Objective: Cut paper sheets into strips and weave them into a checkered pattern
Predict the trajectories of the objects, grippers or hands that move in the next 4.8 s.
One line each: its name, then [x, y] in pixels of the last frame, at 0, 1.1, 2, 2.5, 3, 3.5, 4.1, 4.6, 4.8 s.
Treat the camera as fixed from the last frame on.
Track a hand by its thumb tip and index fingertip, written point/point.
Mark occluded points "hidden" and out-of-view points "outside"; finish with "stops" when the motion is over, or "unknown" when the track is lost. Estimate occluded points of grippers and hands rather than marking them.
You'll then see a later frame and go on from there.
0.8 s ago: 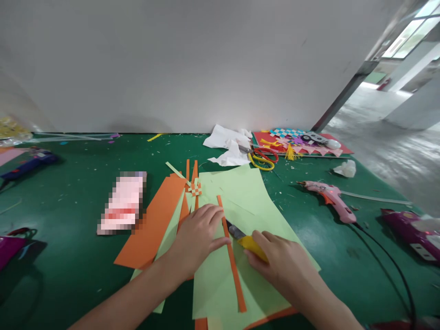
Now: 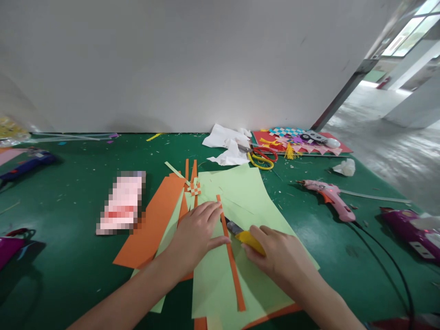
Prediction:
yellow utility knife: [248, 239] [248, 239] [244, 229] [243, 226] [242, 222] [245, 209] [253, 203] [254, 208] [253, 224]
orange paper strip: [230, 253] [234, 263] [234, 264] [234, 264] [234, 265] [234, 264] [229, 256] [223, 241] [224, 241]
left hand: [232, 241]/[223, 210] [234, 241]/[224, 217] [232, 242]/[222, 211] [232, 242]/[222, 212] [230, 240]/[222, 212] [229, 241]/[222, 213] [228, 240]/[227, 225] [226, 232]/[223, 210] [227, 233]/[226, 208]
right hand: [249, 244]/[254, 243] [249, 243]/[253, 243] [245, 233]/[250, 233] [243, 229]/[248, 228] [241, 225]/[247, 223] [243, 211]/[253, 215] [250, 205]/[259, 212] [252, 210]/[258, 212] [252, 223]/[262, 226]

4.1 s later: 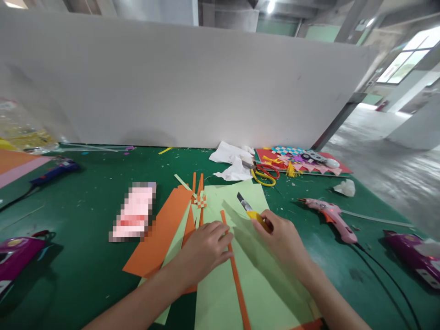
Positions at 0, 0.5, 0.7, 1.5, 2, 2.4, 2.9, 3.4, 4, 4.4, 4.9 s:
yellow utility knife: [257, 217] [257, 222] [257, 236] [269, 231] stops
orange paper strip: [234, 269] [228, 252] [229, 252] [227, 258] [225, 262] [221, 257] [222, 260] stops
light green paper strip: hidden hidden [233, 238] [233, 238] [233, 238] [233, 238] [225, 234] [220, 211] [216, 229] [225, 219] [234, 244]
left hand: [232, 253]/[232, 238] [231, 245]/[229, 223] [232, 246]/[231, 221] [230, 257]/[228, 235] [232, 257]/[232, 236] [228, 247]/[229, 223] [226, 240]/[226, 230] [222, 217]/[223, 219] [226, 223]/[219, 241] [221, 212]/[225, 219] [225, 323]/outside
right hand: [254, 220]/[263, 227] [256, 224]/[261, 227] [256, 237]/[266, 242] [238, 228]/[222, 218] [233, 198]/[218, 186] [230, 203]/[217, 196] [231, 204]/[220, 203] [230, 202]/[224, 207] [233, 202]/[233, 205] [234, 230]/[237, 232] [225, 203]/[238, 208]

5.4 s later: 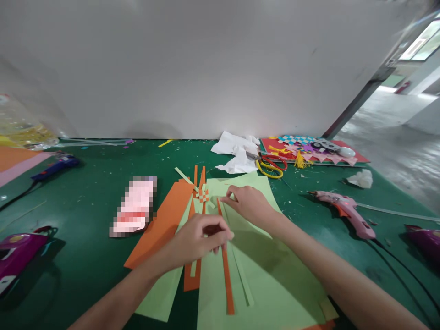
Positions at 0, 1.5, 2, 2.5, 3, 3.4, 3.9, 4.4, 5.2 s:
bunch of orange paper strips: [202, 183] [201, 184] [203, 188] [210, 179] [219, 166] [239, 234] [240, 270] [227, 253] [229, 251]
left hand: [233, 234]/[230, 247] [232, 241]/[235, 225] [231, 240]/[236, 225] [230, 241]/[235, 226] [219, 225]/[224, 227] [199, 196]/[223, 198] [223, 217]/[211, 245] [210, 202]/[210, 223] [223, 232]/[233, 230]
right hand: [223, 198]/[228, 200] [204, 179]/[199, 179] [202, 184]/[201, 179] [218, 155]/[217, 162] [232, 130]/[246, 142] [243, 205]/[240, 210] [229, 227]/[226, 229] [224, 218]/[218, 214] unknown

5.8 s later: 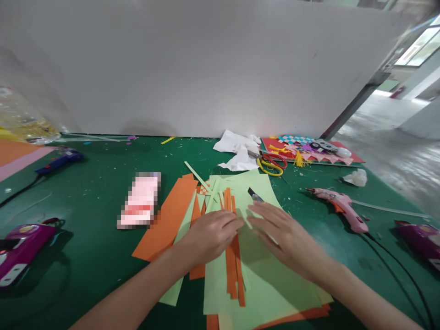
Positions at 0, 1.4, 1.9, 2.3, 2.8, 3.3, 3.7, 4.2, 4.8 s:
bunch of orange paper strips: [234, 247] [228, 258] [228, 259] [225, 257] [212, 251] [213, 262] stops
light green paper strip: [212, 195] [210, 197] [216, 189] [253, 154] [264, 203] [260, 194] [250, 193] [243, 206] [238, 211]
left hand: [234, 231]/[243, 225] [240, 237]/[240, 237] [239, 236]/[240, 236] [235, 232]/[232, 238] [224, 207]/[224, 210] [237, 213]/[234, 226] [239, 210]/[233, 222] [237, 211]/[237, 226] [240, 235]/[244, 233]
right hand: [258, 231]/[247, 220] [239, 188]/[231, 184] [229, 174]/[225, 178] [276, 159]/[272, 159] [291, 184]/[292, 188] [270, 182]/[265, 180] [243, 198]/[241, 209] [240, 201]/[241, 213] [238, 205]/[242, 211]

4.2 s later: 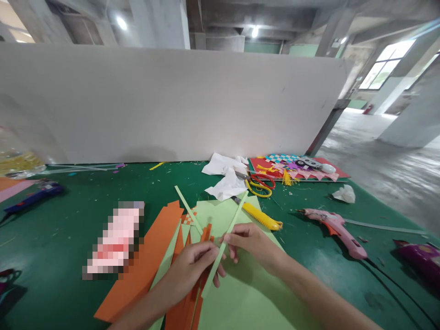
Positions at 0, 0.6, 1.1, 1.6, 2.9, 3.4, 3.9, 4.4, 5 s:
yellow utility knife: [257, 214] [257, 214] [257, 214] [257, 214] [261, 228] [286, 317] [280, 313] [280, 314] outside
left hand: [221, 247]/[223, 266] [227, 278]/[232, 274] [229, 286]/[234, 272] [228, 289]/[229, 274] [230, 286]/[228, 259] [229, 278]/[230, 267] [230, 277]/[231, 267] [230, 277]/[232, 268] [229, 278]/[232, 279]
right hand: [224, 236]/[227, 249] [227, 236]/[231, 243] [227, 240]/[220, 230] [221, 227]/[219, 215] [269, 234]/[255, 222] outside/[271, 302] outside/[263, 301] outside/[262, 300] outside/[257, 322]

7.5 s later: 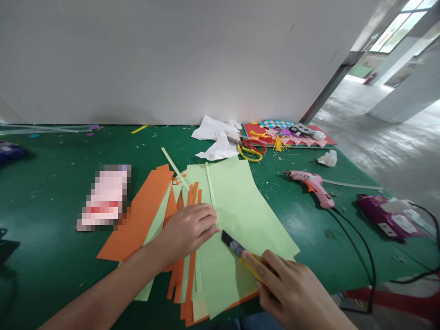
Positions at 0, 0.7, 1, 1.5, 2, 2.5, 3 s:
yellow utility knife: [250, 259] [247, 254] [246, 255] [246, 253] [246, 253] [243, 252] [260, 268]
left hand: [220, 229]/[219, 225] [218, 226]/[219, 225] [217, 225]/[219, 225] [217, 225]/[219, 226] [215, 225]/[219, 226] [216, 227]/[217, 224] [214, 226]/[216, 216]
right hand: [265, 279]/[243, 255] [258, 271]/[237, 248] [256, 270]/[235, 246] [255, 268]/[236, 244] [254, 264]/[235, 241] [253, 264]/[234, 241] [128, 196]/[101, 188]

